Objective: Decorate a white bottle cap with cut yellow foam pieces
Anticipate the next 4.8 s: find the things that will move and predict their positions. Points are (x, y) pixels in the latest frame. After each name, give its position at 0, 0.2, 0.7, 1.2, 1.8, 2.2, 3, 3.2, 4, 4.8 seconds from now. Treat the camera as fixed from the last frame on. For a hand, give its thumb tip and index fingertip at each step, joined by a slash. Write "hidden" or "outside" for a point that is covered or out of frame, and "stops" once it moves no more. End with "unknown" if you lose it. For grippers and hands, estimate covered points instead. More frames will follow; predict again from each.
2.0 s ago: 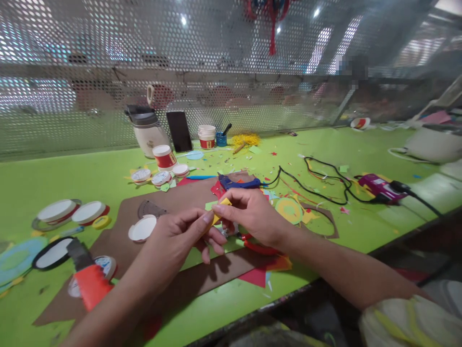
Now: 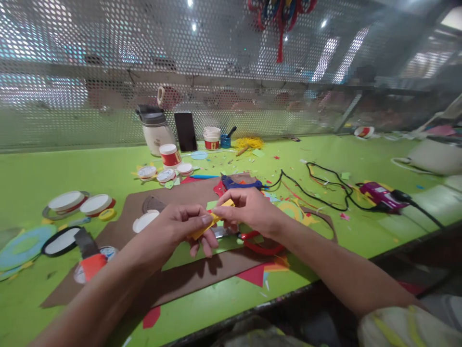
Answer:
folded yellow foam strip: (216, 217) (217, 219) (216, 214) (214, 209) (201, 191) (193, 194) (188, 175) (184, 174) (184, 180) (185, 188)
scissors with red and yellow handles: (244, 234) (244, 234) (244, 234) (244, 234) (244, 234) (244, 234) (239, 234) (239, 236) (245, 216) (234, 227)
left hand: (218, 218)/(215, 233) (222, 224)/(218, 235) (218, 218)/(208, 237) (210, 215)/(205, 227) (201, 199)/(203, 199) (209, 207)/(205, 213) (192, 193)/(190, 197) (186, 191)/(186, 196) (181, 191)/(182, 198) (181, 202)/(175, 209)
right hand: (212, 209)/(220, 212) (211, 213)/(223, 217) (219, 205)/(229, 206) (219, 198)/(229, 204) (205, 210)/(216, 217) (199, 218)/(206, 225) (260, 241)/(235, 227) (258, 247)/(233, 228) (233, 230)/(237, 227) (225, 239)/(230, 239)

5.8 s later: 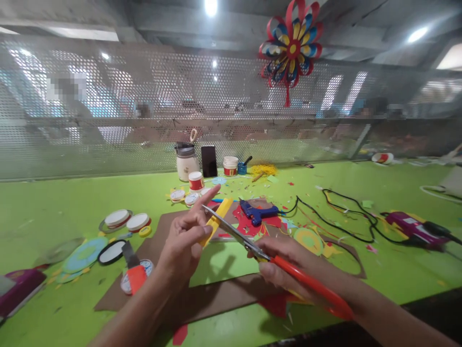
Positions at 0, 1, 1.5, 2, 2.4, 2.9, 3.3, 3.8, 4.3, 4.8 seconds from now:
folded yellow foam strip: (217, 220) (216, 223) (215, 224) (215, 223) (217, 216) (232, 218) (238, 248) hidden hidden hidden
scissors with red and yellow handles: (267, 258) (269, 260) (269, 260) (268, 260) (266, 230) (267, 227) (269, 233) stops
yellow foam offcut stack: hidden hidden hidden hidden (261, 255) (261, 255) (256, 255) (245, 322) (232, 327) (223, 331)
left hand: (212, 228)/(204, 240) (215, 223)/(213, 235) (215, 222)/(213, 234) (215, 224)/(212, 235) (222, 214)/(218, 222) (236, 220)/(232, 230) (241, 249)/(230, 258) (239, 252)/(230, 258) (239, 251)/(229, 257) (243, 252)/(230, 254)
right hand: (256, 271)/(251, 267) (261, 281)/(254, 276) (267, 273)/(253, 276) (264, 279)/(259, 279) (265, 240)/(268, 250) (275, 235)/(267, 223) (266, 259)/(266, 263) (260, 331)/(258, 335) (237, 328)/(232, 328) (233, 346)/(236, 343)

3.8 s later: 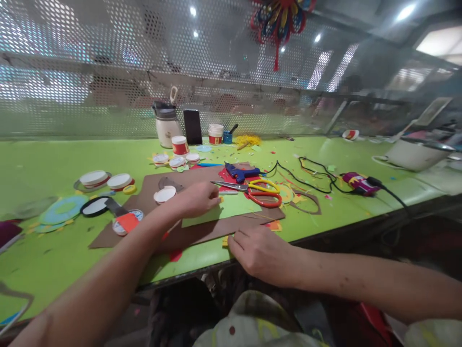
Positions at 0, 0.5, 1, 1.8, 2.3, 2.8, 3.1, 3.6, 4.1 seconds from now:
yellow foam offcut stack: (226, 241) (215, 244) (208, 248) (206, 251) (212, 254) (208, 253) (206, 249) (205, 245) (207, 242)
left hand: (221, 200)/(214, 205) (221, 200)/(212, 205) (225, 201)/(213, 204) (218, 199)/(214, 206) (219, 199)/(215, 205) (217, 199)/(215, 204) (218, 199)/(216, 205) (218, 199)/(215, 205) (230, 192)/(220, 199)
right hand: (238, 249)/(236, 253) (219, 249)/(215, 251) (216, 259)/(218, 260) (215, 241)/(216, 248) (226, 240)/(231, 248) (222, 250)/(223, 254) (219, 250)/(221, 256) (214, 244)/(220, 243) (226, 215)/(231, 220)

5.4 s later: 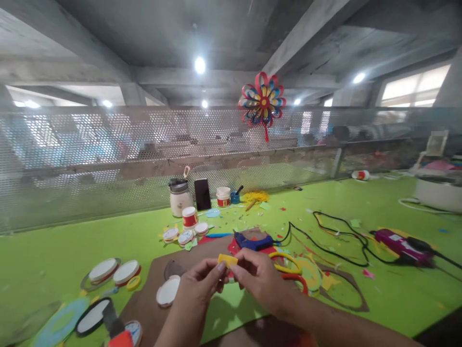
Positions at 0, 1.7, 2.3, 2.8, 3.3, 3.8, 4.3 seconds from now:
folded yellow foam strip: (227, 260) (201, 245) (190, 241) (193, 240) (203, 246) (207, 247) (207, 248)
scissors with red and yellow handles: (273, 270) (265, 271) (272, 266) (239, 290) (234, 303) (236, 299) (237, 299)
left hand: (229, 263)/(230, 270) (200, 247)/(201, 250) (190, 247)/(188, 248) (191, 247)/(190, 246) (203, 252)/(200, 253) (207, 253)/(203, 255) (208, 254)/(204, 254)
right hand: (228, 265)/(235, 276) (285, 281)/(273, 278) (282, 273)/(267, 262) (220, 308)/(224, 296) (211, 327)/(215, 302) (219, 312)/(217, 303) (220, 313)/(215, 293)

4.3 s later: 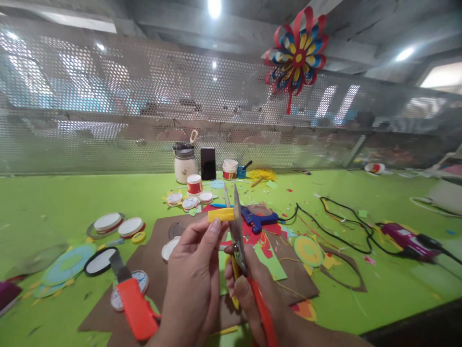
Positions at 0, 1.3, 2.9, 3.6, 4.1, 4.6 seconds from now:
folded yellow foam strip: (221, 215) (210, 216) (229, 229) stops
scissors with red and yellow handles: (243, 267) (252, 265) (282, 275) stops
left hand: (223, 222)/(216, 221) (210, 219)/(207, 220) (227, 229)/(225, 234) stops
right hand: (232, 281)/(222, 259) (240, 279)/(233, 270) (271, 299)/(256, 270) stops

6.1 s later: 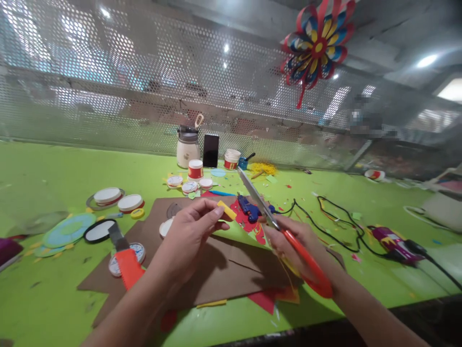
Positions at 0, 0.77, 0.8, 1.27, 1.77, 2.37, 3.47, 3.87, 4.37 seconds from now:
folded yellow foam strip: (227, 210) (233, 223) (233, 224) (242, 222) (221, 199) (223, 203) stops
scissors with red and yellow handles: (274, 224) (254, 210) (254, 210) (261, 208) (243, 231) (242, 238) stops
left hand: (228, 207)/(225, 214) (241, 219)/(240, 228) (242, 220)/(240, 231) (247, 225)/(243, 232) (228, 206)/(222, 205) (228, 210)/(225, 213) (229, 212)/(225, 216) (226, 214)/(222, 217) (226, 215)/(219, 216)
right hand: (265, 230)/(260, 229) (238, 226)/(235, 213) (238, 227)/(235, 215) (244, 223)/(244, 205) (230, 236)/(221, 225) (229, 246)/(219, 226) (233, 247)/(220, 231) (232, 245)/(224, 244) (234, 242)/(223, 243)

